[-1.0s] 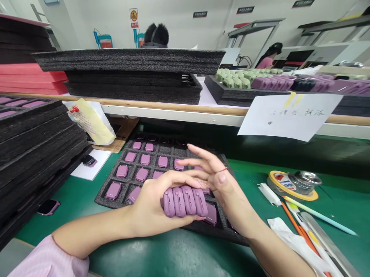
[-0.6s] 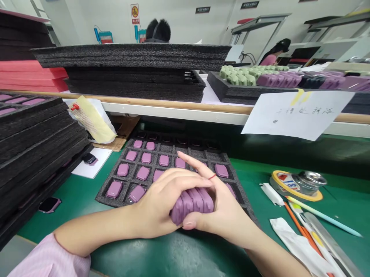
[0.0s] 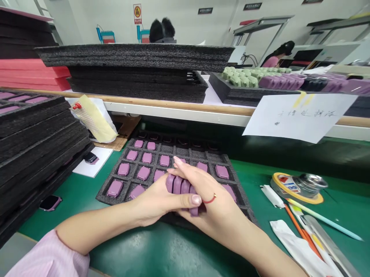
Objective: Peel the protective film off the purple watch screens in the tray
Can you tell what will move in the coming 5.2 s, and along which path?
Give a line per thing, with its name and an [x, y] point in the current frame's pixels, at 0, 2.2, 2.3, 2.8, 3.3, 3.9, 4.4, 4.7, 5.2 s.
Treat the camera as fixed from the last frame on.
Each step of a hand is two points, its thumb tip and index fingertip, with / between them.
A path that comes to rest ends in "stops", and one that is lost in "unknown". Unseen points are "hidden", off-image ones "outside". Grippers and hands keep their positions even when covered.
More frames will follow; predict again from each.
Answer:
purple smartwatch: [195, 199] [193, 201] [193, 200] [191, 188] [223, 145] [216, 157] stops
purple smartwatch: [186, 189] [179, 197] [178, 197] [175, 195] [179, 183] [185, 188] [186, 191] stops
purple smartwatch: [177, 185] [170, 192] [170, 192] [168, 197] [171, 188] [173, 190] [171, 193] [170, 194] [173, 195]
purple smartwatch: [170, 183] [162, 185] [162, 185] [163, 189] [165, 189] [167, 191] [166, 195] stops
clear screen film: hidden hidden hidden hidden hidden [185, 187] [222, 162] [221, 158] [185, 191]
left hand: [206, 197]/[205, 186] [180, 182]/[201, 188] [179, 181]/[199, 185] [178, 169]/[204, 189] [180, 167]/[187, 176] [182, 164]/[190, 186] [182, 165]/[200, 185] [181, 165]/[200, 186] [182, 166]/[196, 187]
right hand: [176, 199]/[182, 158] [249, 241]/[199, 219] [231, 228]/[194, 217] [187, 199]/[191, 171] [217, 147]/[220, 142] [183, 201]/[188, 194] [241, 158]/[242, 164] [231, 172]/[238, 170] [201, 215]/[181, 207]

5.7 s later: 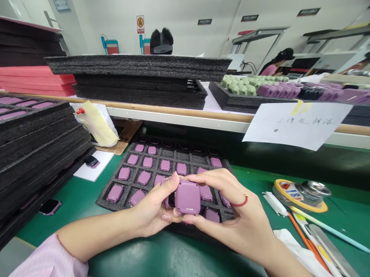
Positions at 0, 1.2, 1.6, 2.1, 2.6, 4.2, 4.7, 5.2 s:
purple smartwatch: [188, 198] [198, 159] stops
purple smartwatch: [172, 200] [185, 196] [187, 198] [187, 199] [187, 200] [181, 155] stops
purple smartwatch: [166, 202] [169, 201] [171, 203] [170, 204] [171, 205] [184, 207] [186, 190] [188, 199]
clear screen film: hidden [186, 195] [225, 178] [228, 160] [189, 199] hidden hidden hidden
clear screen film: hidden hidden hidden hidden hidden [184, 208] [186, 190] [260, 155]
left hand: [181, 172]/[188, 193] [187, 174]/[195, 192] [187, 174]/[203, 191] [183, 172]/[205, 192] [183, 172]/[204, 196] [191, 174]/[199, 215] [184, 165]/[200, 185] [187, 171]/[210, 196]
right hand: [183, 209]/[188, 180] [187, 204]/[193, 206] [237, 172]/[241, 184] [240, 177]/[254, 167] [228, 237]/[191, 216] [189, 151]/[185, 150] [189, 194]/[193, 199] [256, 175]/[280, 166]

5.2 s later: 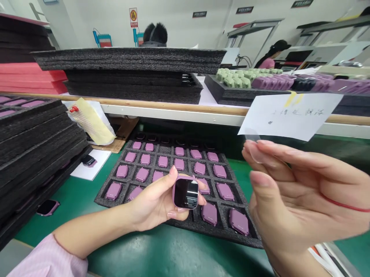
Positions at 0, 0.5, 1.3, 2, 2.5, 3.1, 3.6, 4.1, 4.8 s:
purple smartwatch: [186, 193] [185, 193] [186, 200] [182, 188] [199, 174] [163, 148] stops
clear screen film: [254, 146] [186, 193] hidden hidden hidden hidden hidden hidden hidden
left hand: [183, 165]/[207, 189] [183, 166]/[201, 192] [183, 173]/[195, 196] [181, 162]/[193, 183] [201, 229]/[204, 208] [189, 260]/[191, 241] [188, 210]/[190, 208] [194, 217]/[190, 214] [194, 216]/[189, 213]
right hand: [250, 166]/[273, 155] [215, 217]/[185, 209] [180, 210]/[181, 176] [184, 195]/[182, 173] [201, 182]/[201, 163] [161, 148]/[163, 144] [176, 141]/[175, 136] [190, 139]/[191, 135] [203, 141]/[204, 137]

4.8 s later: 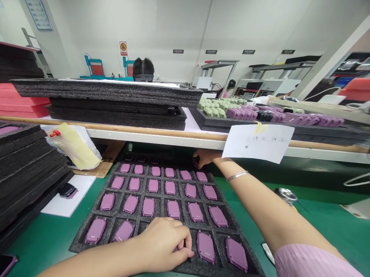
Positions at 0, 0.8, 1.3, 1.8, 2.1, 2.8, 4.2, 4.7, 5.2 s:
stack of three purple smartwatches: [197, 161] [199, 160] [200, 159] [192, 206] [204, 235] [202, 249] [195, 252] [199, 263] [201, 241]
left hand: [190, 256]/[185, 252] [190, 253]/[186, 253] [191, 252]/[187, 250] [188, 195]/[200, 204] [192, 218]/[203, 226] outside/[211, 227] outside/[218, 229] outside/[226, 248] outside/[195, 200]

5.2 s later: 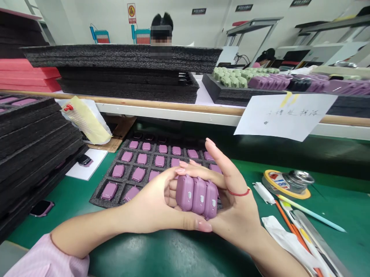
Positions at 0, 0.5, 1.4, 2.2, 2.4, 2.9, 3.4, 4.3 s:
stack of three purple smartwatches: [197, 196] [196, 197] [191, 194] [179, 204] [183, 204] [184, 205] [185, 206] [188, 210]
orange plastic pry stick: [283, 216] [283, 216] [283, 216] [284, 206] [284, 205] [361, 164] [354, 178] [230, 242]
left hand: [216, 235]/[197, 167] [217, 227]/[199, 177] [207, 203]/[202, 177] [202, 224]/[187, 183] [200, 224]/[191, 194] [201, 225]/[193, 197] [200, 227]/[194, 199] [204, 232]/[197, 204]
right hand: [176, 204]/[203, 146] [176, 203]/[200, 150] [175, 199]/[199, 150] [255, 189]/[253, 188] [275, 201]/[283, 202] [337, 174]/[329, 173] [303, 162]/[298, 169] [198, 223]/[197, 227]

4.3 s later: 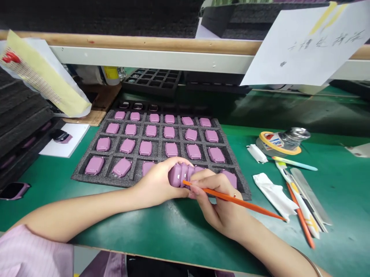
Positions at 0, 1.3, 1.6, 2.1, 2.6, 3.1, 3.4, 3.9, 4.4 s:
orange plastic pry stick: [234, 200] [230, 191] [232, 195] [241, 190] [259, 181] stops
white and yellow toothbrush: [297, 198] [297, 198] [297, 198] [297, 198] [294, 184] [266, 186] [239, 187] [236, 186] [224, 193]
left hand: [199, 194]/[191, 168] [200, 197]/[193, 170] [200, 196]/[193, 170] [200, 197]/[191, 169] [199, 194]/[190, 168] [201, 202]/[192, 171] [200, 204]/[194, 172] stops
right hand: [194, 186]/[193, 190] [193, 183]/[197, 192] [194, 183]/[197, 194] [215, 177]/[214, 186] [293, 186]/[293, 191] unknown

